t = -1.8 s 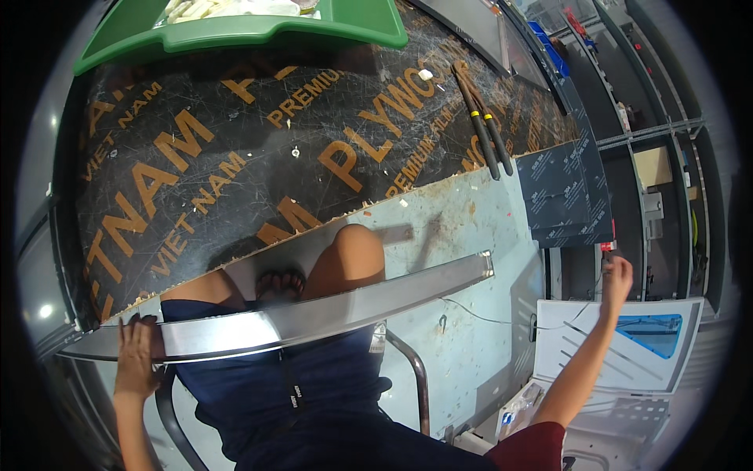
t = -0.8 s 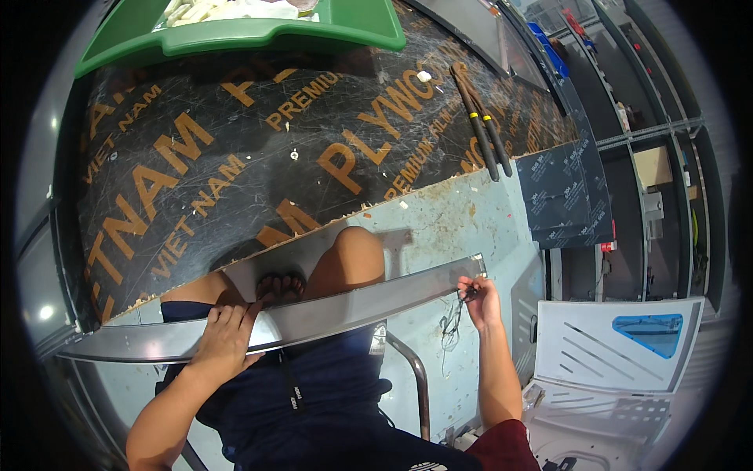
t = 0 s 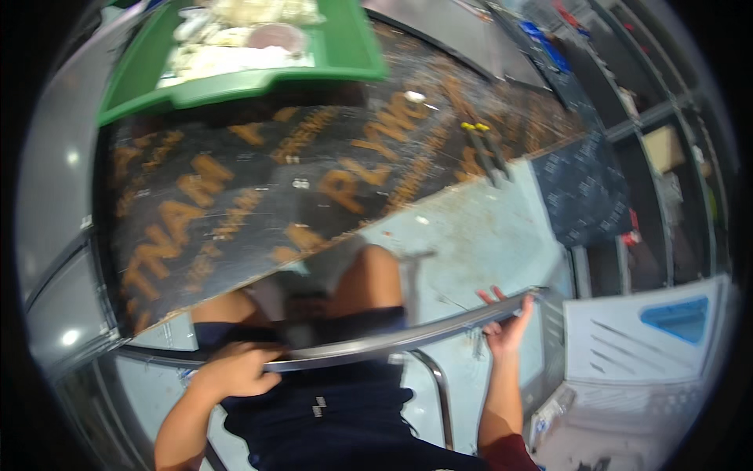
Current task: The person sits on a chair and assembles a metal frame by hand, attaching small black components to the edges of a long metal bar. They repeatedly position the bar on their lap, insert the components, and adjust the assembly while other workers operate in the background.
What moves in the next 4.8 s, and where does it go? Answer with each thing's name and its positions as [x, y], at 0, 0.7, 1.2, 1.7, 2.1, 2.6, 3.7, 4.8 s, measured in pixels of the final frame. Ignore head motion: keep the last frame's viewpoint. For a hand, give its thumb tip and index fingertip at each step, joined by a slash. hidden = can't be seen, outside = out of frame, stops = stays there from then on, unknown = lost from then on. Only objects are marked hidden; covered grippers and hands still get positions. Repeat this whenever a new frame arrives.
long silver metal bar: [312, 357] [217, 348] [207, 382] [279, 357] [342, 390] [366, 394] outside outside
black protective film strips: [476, 336] hidden hidden hidden hidden [453, 355] outside outside
left hand: [274, 379]/[285, 354] [105, 366]/[115, 361] [123, 396]/[119, 371] [220, 408]/[217, 388] outside/[178, 445] outside outside outside

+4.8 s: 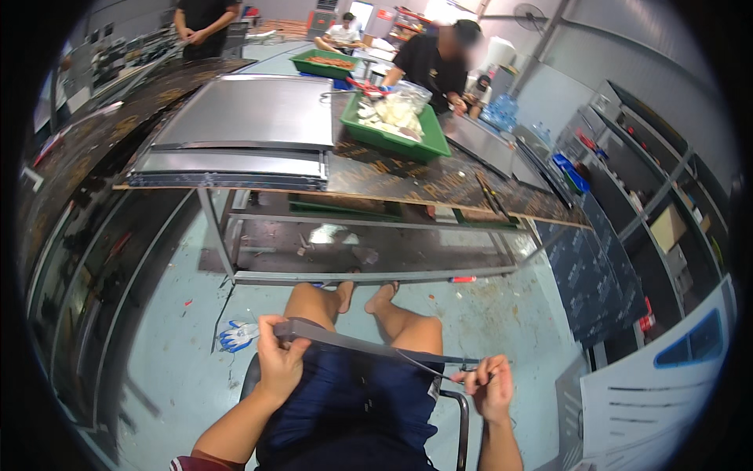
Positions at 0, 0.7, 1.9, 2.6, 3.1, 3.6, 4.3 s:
long silver metal bar: [394, 352] [427, 358] [397, 353] [393, 353] [391, 355] [397, 355] [396, 357]
black protective film strips: [473, 374] [641, 436] [360, 308] [348, 325] [357, 323] [393, 333] [394, 334]
left hand: [309, 342]/[283, 323] [315, 346]/[274, 318] [319, 338]/[301, 331] [319, 337]/[302, 332] [321, 339]/[304, 331] [324, 340]/[304, 335] [328, 346]/[302, 337]

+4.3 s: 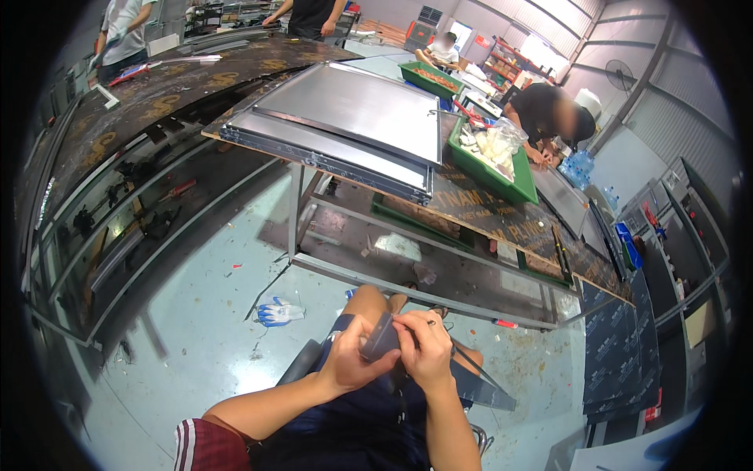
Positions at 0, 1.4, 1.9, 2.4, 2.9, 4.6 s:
long silver metal bar: [459, 379] [448, 372] [460, 380] [457, 377] [489, 385] [410, 376]
black protective film strips: [467, 358] [455, 368] [468, 369] [477, 370] [584, 425] [488, 414]
left hand: [398, 354]/[374, 339] [391, 350]/[377, 337] [392, 352]/[383, 333] [391, 349]/[380, 337] [378, 345]/[369, 334] [398, 391]/[419, 358]
right hand: [399, 325]/[401, 316] [431, 365]/[442, 352] [413, 349]/[417, 344] [493, 356]/[488, 356] [625, 426]/[621, 428] [453, 392]/[457, 392]

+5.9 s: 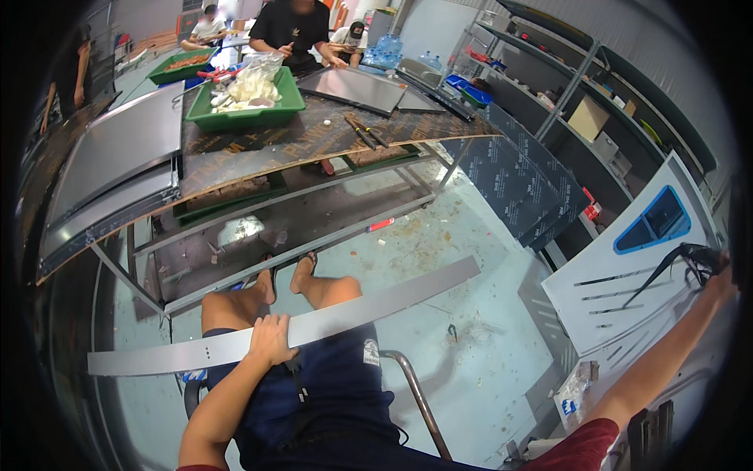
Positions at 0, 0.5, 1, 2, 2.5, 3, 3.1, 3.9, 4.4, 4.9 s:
long silver metal bar: [300, 329] [291, 319] [320, 356] [310, 379] [326, 368] [329, 367] [328, 367] [327, 359] stops
black protective film strips: [694, 261] [480, 337] [445, 362] [452, 338] [459, 342] [434, 342] [433, 342] hidden hidden hidden
left hand: [295, 350]/[285, 321] [197, 346]/[184, 323] [165, 376]/[146, 364] [197, 376]/[198, 367] [393, 408]/[396, 388] [388, 398]/[386, 389] [385, 402]/[386, 394] [383, 394]/[388, 385] stops

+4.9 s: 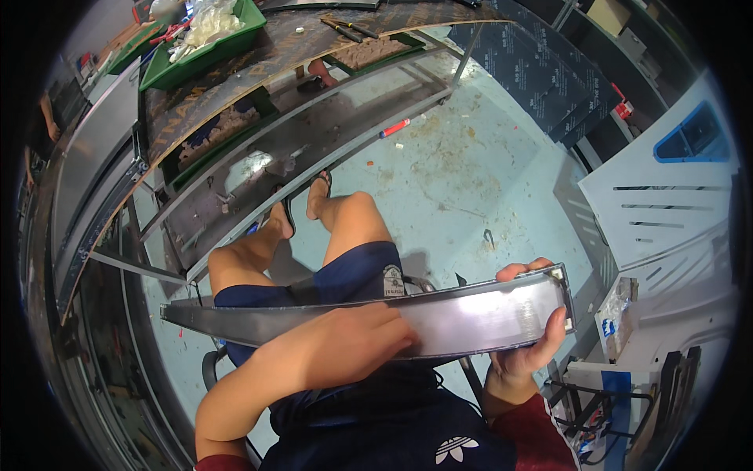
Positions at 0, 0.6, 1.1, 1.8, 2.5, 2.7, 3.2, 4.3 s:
long silver metal bar: [318, 313] [270, 318] [266, 315] [263, 314] [271, 314] [279, 314] [304, 317] [315, 333]
left hand: [403, 351]/[406, 341] [394, 368]/[390, 356] [395, 370]/[401, 358] [393, 365]/[401, 354] [400, 358]/[408, 344] [401, 366]/[416, 352] [451, 353]/[456, 341] [641, 294]/[618, 299]
right hand: [568, 308]/[533, 263] [570, 316]/[539, 264] [568, 320]/[536, 266] [563, 317]/[535, 265] [558, 323]/[535, 266] [556, 323]/[534, 268] [593, 356]/[532, 268] [577, 316]/[485, 268]

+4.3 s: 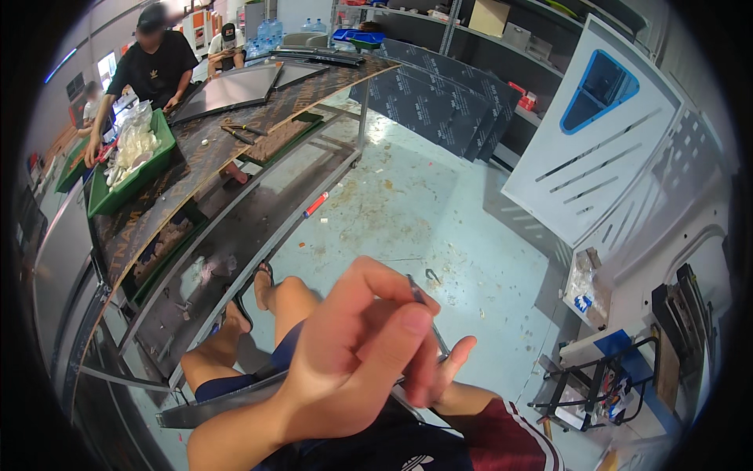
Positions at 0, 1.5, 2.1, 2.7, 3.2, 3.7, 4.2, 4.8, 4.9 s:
long silver metal bar: [253, 394] [283, 397] [287, 396] [285, 399] [286, 398] [277, 397] [257, 398] [231, 401] [227, 394]
black protective film strips: hidden [456, 360] [459, 367] [455, 366] [448, 356] [449, 360] [408, 368] [363, 374] [358, 361]
thin black film sliver: hidden hidden [423, 377] [417, 379] [422, 382] [356, 403] [160, 404] hidden hidden
left hand: [419, 314]/[412, 321] [413, 386]/[422, 372] [414, 383]/[417, 371] [407, 385]/[405, 377] [425, 388]/[416, 372] [351, 394]/[349, 391] [164, 400]/[162, 401] [243, 414]/[233, 406] [229, 405]/[221, 396]
right hand: [476, 328]/[382, 314] [464, 349]/[370, 318] [457, 350]/[369, 320] [453, 355]/[368, 324] [451, 360]/[370, 321] [455, 341]/[366, 320] [464, 314]/[385, 308] [452, 296]/[389, 281] [440, 302]/[378, 286]

